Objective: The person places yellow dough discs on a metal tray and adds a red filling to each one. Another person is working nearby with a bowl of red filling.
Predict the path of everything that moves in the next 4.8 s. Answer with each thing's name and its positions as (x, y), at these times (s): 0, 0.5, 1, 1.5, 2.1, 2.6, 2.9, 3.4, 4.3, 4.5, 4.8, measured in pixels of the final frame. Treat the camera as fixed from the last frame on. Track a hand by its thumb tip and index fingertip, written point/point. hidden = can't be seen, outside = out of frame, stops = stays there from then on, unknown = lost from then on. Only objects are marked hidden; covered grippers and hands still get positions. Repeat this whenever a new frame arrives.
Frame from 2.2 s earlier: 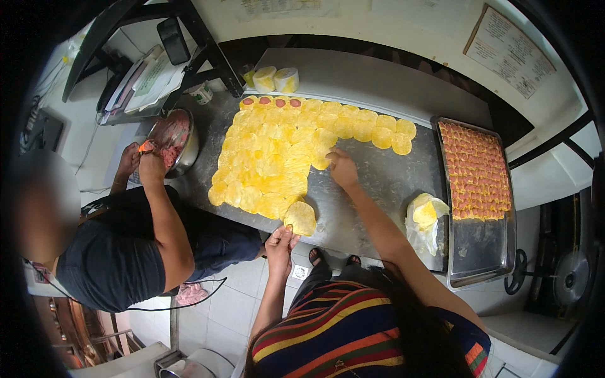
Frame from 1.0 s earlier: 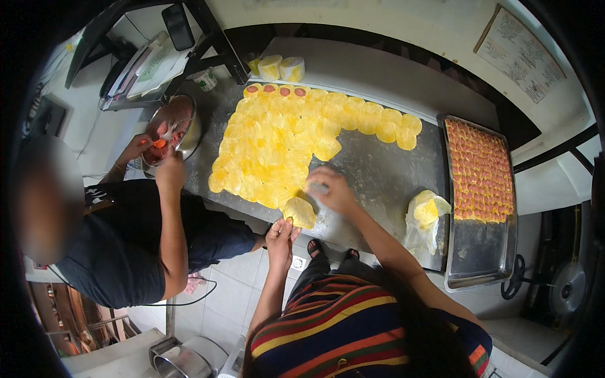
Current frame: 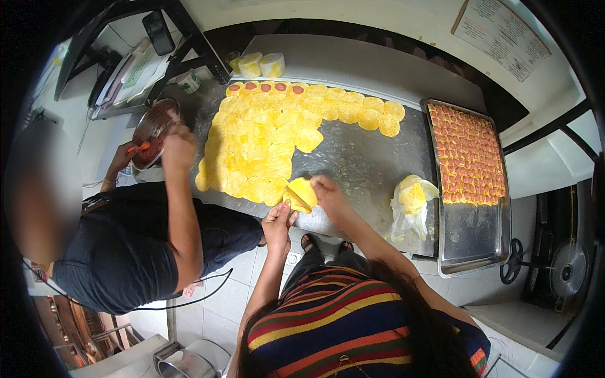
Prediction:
stack of yellow dough discs: (296, 198) (279, 205) (286, 203) (288, 196) (287, 199) (288, 199) (278, 205) (278, 211) (287, 210) (288, 215) (278, 222)
yellow dough disc: (303, 191) (304, 156) stops
yellow dough disc: hidden hidden hidden hidden hidden (292, 193) (301, 173) stops
yellow dough disc: hidden hidden hidden hidden hidden hidden hidden hidden hidden (288, 213) (296, 200)
left hand: (285, 205)/(288, 202) (269, 213)/(273, 210) (276, 209)/(280, 206) (278, 202)/(282, 199) (277, 204)/(281, 201) (279, 205)/(282, 202) (266, 213)/(270, 209) (269, 216)/(271, 213) (285, 218)/(286, 215) (283, 219)/(283, 217) (273, 227)/(273, 223)
right hand: (312, 183)/(309, 183) (311, 158)/(314, 147) (301, 175)/(301, 166) (300, 183)/(299, 170) (296, 193)/(296, 180) (298, 190)/(297, 189) (310, 165)/(312, 161) (314, 173)/(315, 159) (295, 214)/(294, 212) (299, 210)/(297, 209) (311, 194)/(312, 187)

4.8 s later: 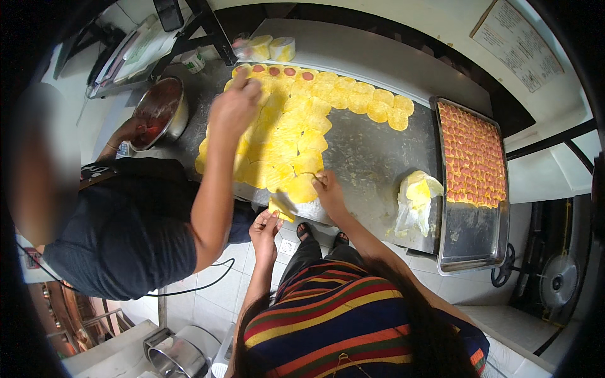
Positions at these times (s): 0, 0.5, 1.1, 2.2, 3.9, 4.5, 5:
stack of yellow dough discs: (281, 209) (293, 205) (295, 188) (299, 178) (295, 179) (305, 175) (293, 183)
yellow dough disc: (302, 188) (316, 188) stops
yellow dough disc: hidden hidden (333, 133) (344, 114) stops
yellow dough disc: hidden hidden hidden hidden hidden (314, 171) (335, 152)
left hand: (275, 214)/(275, 210) (286, 209)/(286, 205) (285, 194)/(282, 190) (295, 186)/(291, 179) (286, 182)/(280, 178) (297, 177)/(291, 173) (284, 188)/(278, 184)
right hand: (315, 183)/(317, 176) (303, 206)/(304, 193) (344, 127)/(345, 124) (308, 185)/(306, 173) (350, 137)/(353, 127) (315, 169)/(314, 162) (343, 157)/(347, 147)

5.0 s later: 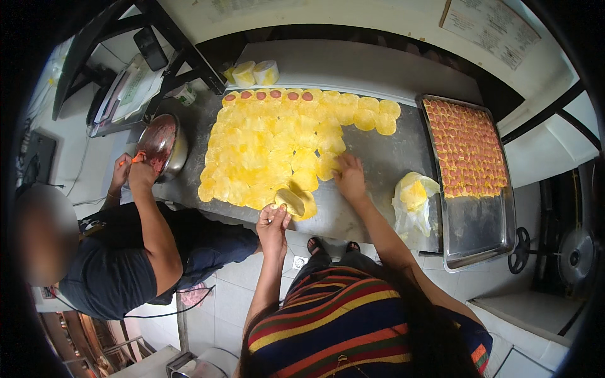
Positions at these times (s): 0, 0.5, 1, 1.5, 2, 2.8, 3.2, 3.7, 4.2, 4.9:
stack of yellow dough discs: (289, 202) (299, 208) (314, 211) (306, 206) (289, 206) (292, 210) (300, 209) (307, 209) (282, 211) (317, 204)
yellow dough disc: hidden hidden hidden hidden hidden hidden hidden (312, 207) (325, 207) (326, 208)
left hand: (281, 208)/(275, 205) (290, 211)/(285, 210) (307, 215)/(305, 212) (304, 212)/(301, 209) (277, 214)/(275, 211) (280, 216)/(278, 214) (289, 217)/(286, 213) (299, 211)/(296, 208) (273, 218)/(270, 215) (308, 207)/(305, 202)
right hand: (337, 170)/(339, 160) (334, 173)/(337, 161) (324, 201)/(325, 193) (319, 211)/(317, 206) (337, 174)/(331, 173) (335, 182)/(339, 173) (342, 188)/(340, 177) (317, 206)/(315, 205) (335, 205)/(339, 198) (335, 196)/(332, 194)

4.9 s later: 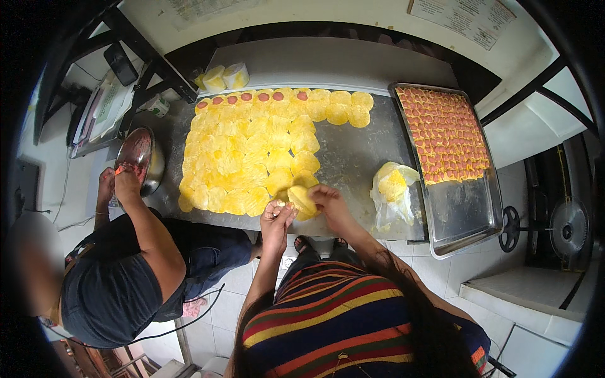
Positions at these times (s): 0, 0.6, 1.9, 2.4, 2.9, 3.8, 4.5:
stack of yellow dough discs: (295, 203) (275, 207) hidden hidden hidden hidden hidden
small stack of yellow dough discs: hidden hidden hidden hidden (392, 187) (329, 184) (301, 197)
yellow dough disc: (302, 198) (324, 129) stops
left hand: (286, 207)/(283, 203) (267, 217)/(264, 209) (282, 212)/(281, 205) (287, 213)/(287, 206) (309, 207)/(310, 201) (326, 201)/(322, 190) (297, 203)/(298, 199)
right hand: (312, 194)/(309, 192) (336, 130)/(338, 123) (339, 143)/(340, 134) (341, 152)/(339, 141) (387, 202)/(387, 188) (336, 197)/(333, 190) (315, 203)/(310, 196)

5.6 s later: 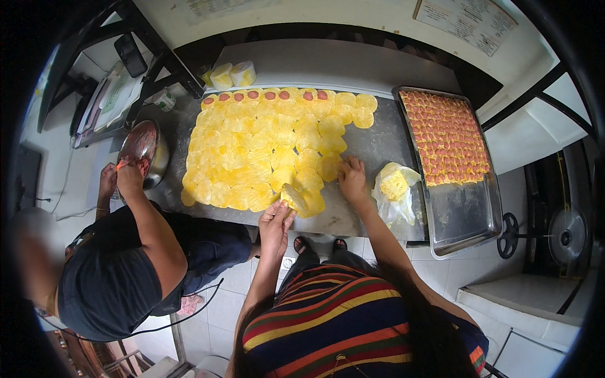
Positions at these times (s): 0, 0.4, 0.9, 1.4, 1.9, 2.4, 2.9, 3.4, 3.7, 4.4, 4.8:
small stack of yellow dough discs: (293, 198) (306, 198) (313, 207) (303, 221) (308, 211) (310, 208) (288, 210) (307, 212) (310, 205) (300, 215) (302, 211)
yellow dough disc: hidden hidden (318, 206) (334, 185) stops
yellow dough disc: hidden hidden hidden hidden hidden (315, 207) (338, 199) (337, 205) stops
left hand: (282, 204)/(287, 200) (295, 204)/(298, 200) (305, 211)/(308, 207) (292, 226)/(296, 222) (297, 214)/(302, 211) (301, 210)/(306, 208) (275, 214)/(282, 210) (296, 212)/(301, 209) (302, 212)/(306, 209) (289, 219)/(295, 215) (289, 216)/(294, 210)
right hand: (343, 172)/(342, 162) (336, 181)/(336, 170) (327, 207)/(325, 203) (339, 183)/(342, 173) (340, 196)/(336, 189) (322, 205)/(319, 203) (349, 199)/(352, 193) (343, 219)/(341, 211) (323, 216)/(324, 205) (331, 212)/(329, 202) (337, 219)/(336, 209)

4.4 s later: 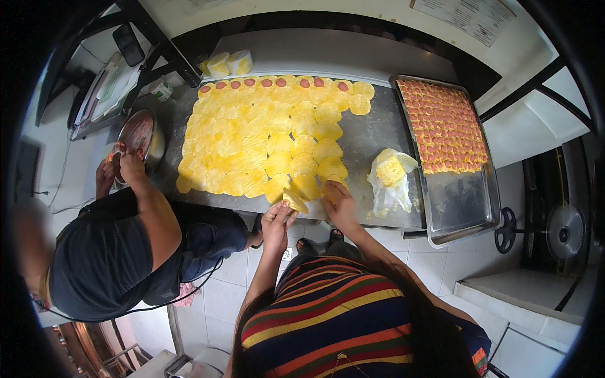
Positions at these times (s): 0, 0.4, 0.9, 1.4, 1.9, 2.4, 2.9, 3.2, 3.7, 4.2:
small stack of yellow dough discs: (295, 200) (297, 197) (303, 190) (301, 178) (293, 196) (301, 191) (309, 175) (305, 185) (318, 198) (312, 181)
yellow dough disc: hidden hidden hidden (335, 149) (354, 119) stops
yellow dough disc: hidden hidden hidden hidden hidden hidden (317, 174) (351, 124) (350, 137) (352, 136)
left hand: (284, 204)/(289, 200) (283, 202)/(289, 196) (297, 194)/(301, 191) (289, 192)/(290, 188) (282, 199)/(283, 193) (289, 195)/(291, 192) (298, 180)/(301, 177) (294, 187)/(296, 186) (305, 199)/(307, 197) (304, 184)/(308, 180)
right hand: (327, 198)/(325, 187) (333, 206)/(331, 195) (314, 195)/(311, 190) (348, 141)/(341, 135) (357, 126)/(356, 118) (348, 131)/(349, 124) (325, 167)/(321, 165) (359, 122)/(356, 120) (355, 145)/(356, 137) (326, 181)/(320, 167)

